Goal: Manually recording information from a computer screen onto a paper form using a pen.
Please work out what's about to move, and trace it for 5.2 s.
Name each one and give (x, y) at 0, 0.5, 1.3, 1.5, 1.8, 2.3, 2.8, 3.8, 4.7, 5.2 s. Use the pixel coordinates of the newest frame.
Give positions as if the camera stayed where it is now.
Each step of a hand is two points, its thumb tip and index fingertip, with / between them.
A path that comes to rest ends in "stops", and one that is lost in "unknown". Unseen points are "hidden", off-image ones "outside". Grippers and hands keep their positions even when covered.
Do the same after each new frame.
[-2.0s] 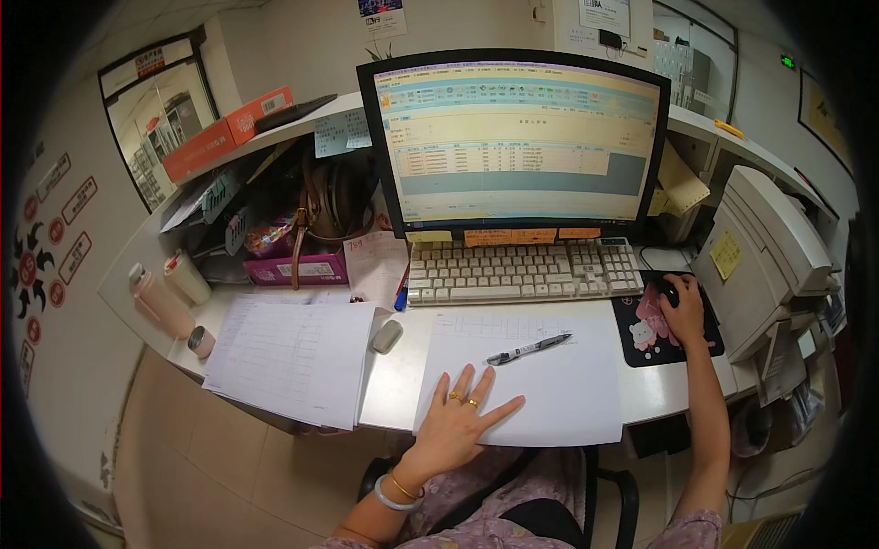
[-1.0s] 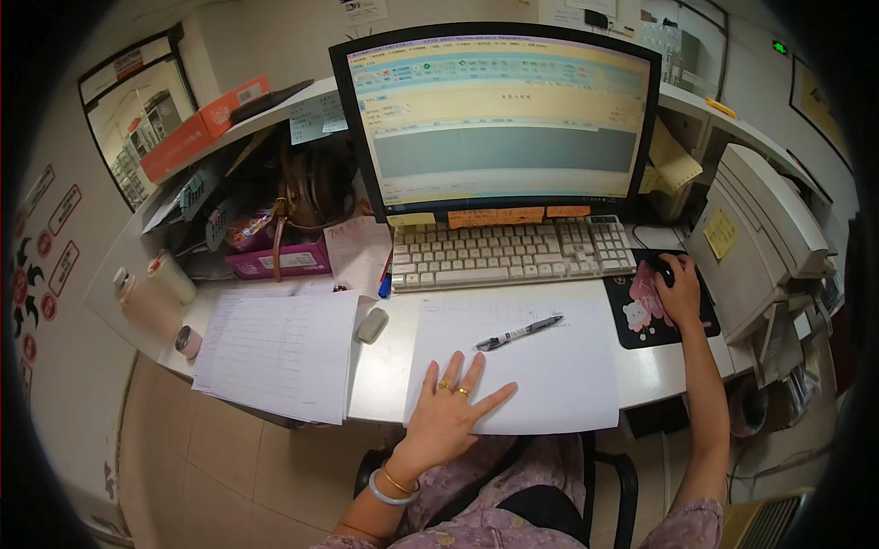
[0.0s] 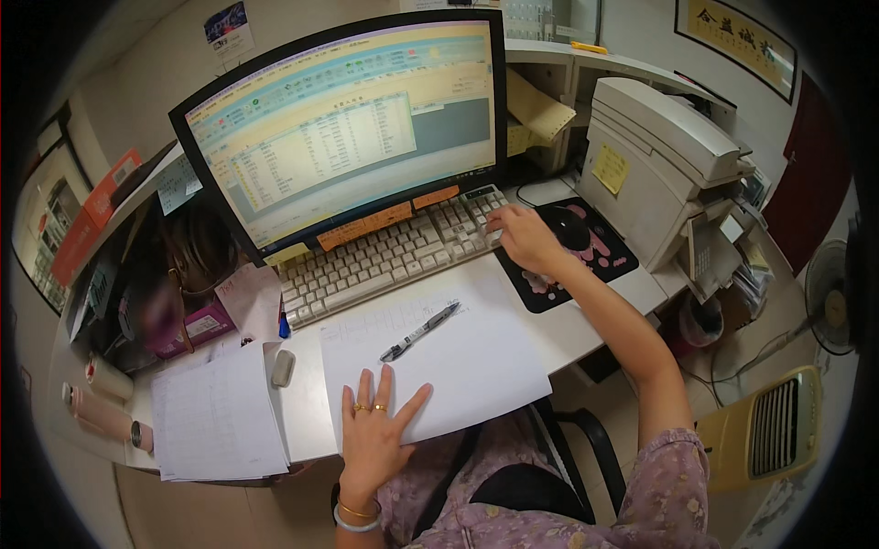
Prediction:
right hand: (500, 232)/(491, 220) (535, 222)/(533, 204) (560, 233)/(559, 208) (520, 230)/(506, 215) (514, 236)/(504, 223) (514, 220)/(509, 208) (516, 221)/(513, 213) (505, 208)/(502, 189) (540, 212)/(540, 191) (557, 230)/(554, 209)

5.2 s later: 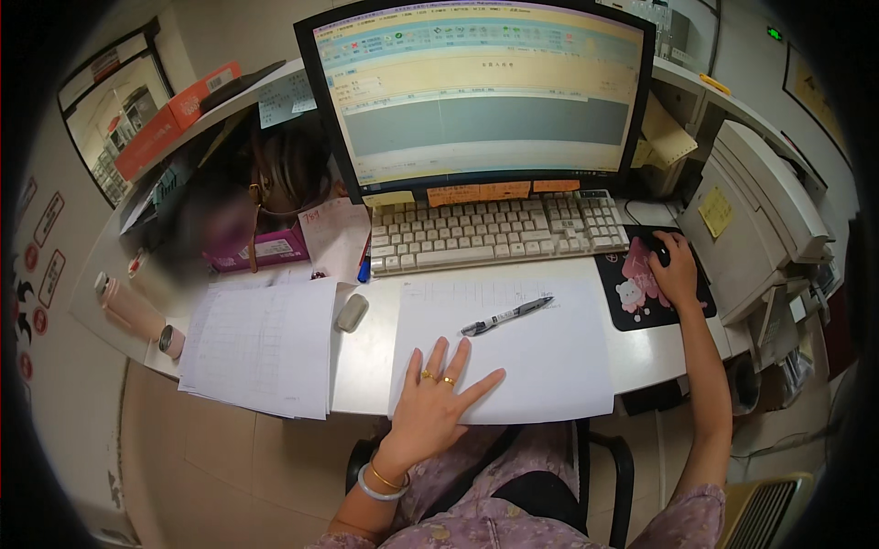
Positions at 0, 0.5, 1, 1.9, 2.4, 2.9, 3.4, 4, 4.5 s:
black and clear pen: (508, 316) (508, 316) (508, 316) (514, 315) (519, 286) stops
left hand: (457, 425)/(500, 373) (455, 424)/(498, 373) (455, 428)/(498, 376) (466, 429)/(491, 373) (482, 385)/(467, 342) (473, 387)/(466, 343) (476, 381)/(468, 339) stops
right hand: (652, 256)/(655, 234) (651, 255)/(654, 234) (652, 257)/(655, 235) (536, 318)/(535, 302) (557, 282)/(556, 269) (621, 231)/(615, 220) (621, 244)/(613, 234) (620, 242)/(613, 229) (609, 237)/(602, 227)

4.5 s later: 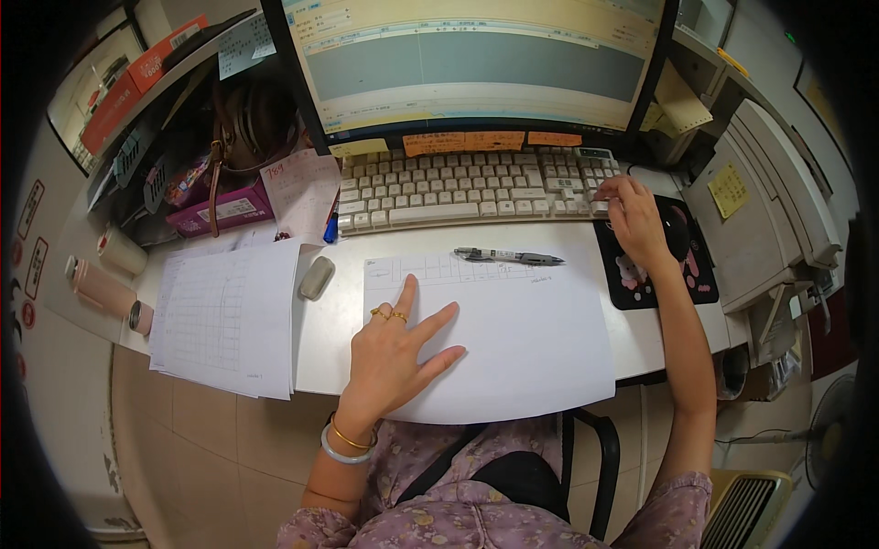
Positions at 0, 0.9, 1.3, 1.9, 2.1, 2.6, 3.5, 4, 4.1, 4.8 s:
black and clear pen: (510, 257) (510, 257) (510, 257) (510, 257) (510, 257) (510, 257) (505, 230) stops
black computer mouse: (674, 233) (674, 233) (674, 233) (661, 217) (665, 223) (666, 225) (672, 231) (660, 221) stops
right hand: (611, 202)/(604, 190) (615, 205)/(615, 199) (613, 200)/(614, 190) (653, 226)/(658, 197) (653, 229)/(659, 203) (656, 227)/(659, 205) (542, 238)/(543, 220) (650, 225)/(657, 199) stops

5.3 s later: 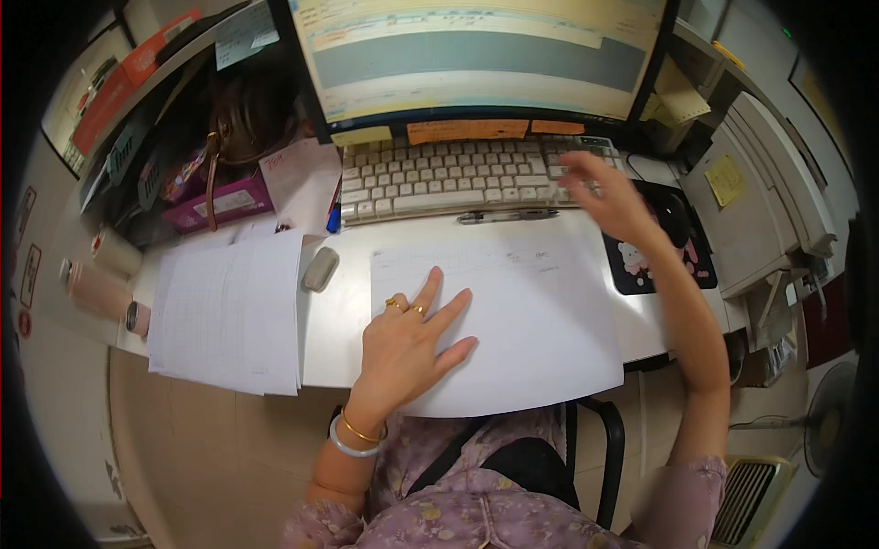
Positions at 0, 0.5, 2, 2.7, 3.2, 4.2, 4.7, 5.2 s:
white paper form: (493, 327) (493, 327) (493, 327) (493, 327) (493, 327) (493, 327) (484, 302) (469, 310)
right hand: (569, 185)/(559, 161) (486, 194)/(469, 182) (613, 180)/(610, 174) (628, 177)/(635, 159) (655, 217)/(661, 194) stops

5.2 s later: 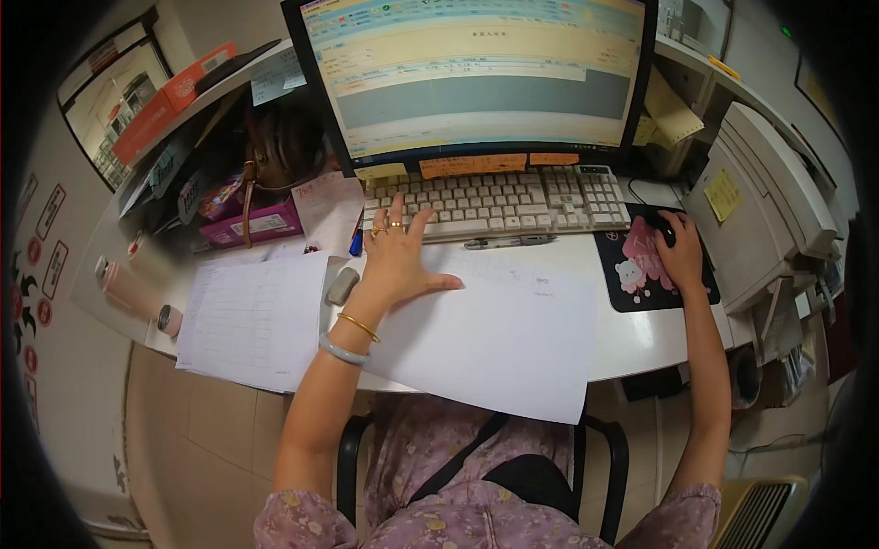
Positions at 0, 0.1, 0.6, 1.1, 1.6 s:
left hand: (452, 289)/(425, 208) (451, 288)/(425, 215) (459, 301)/(444, 233) (483, 385)/(481, 331) (485, 383)/(478, 330)

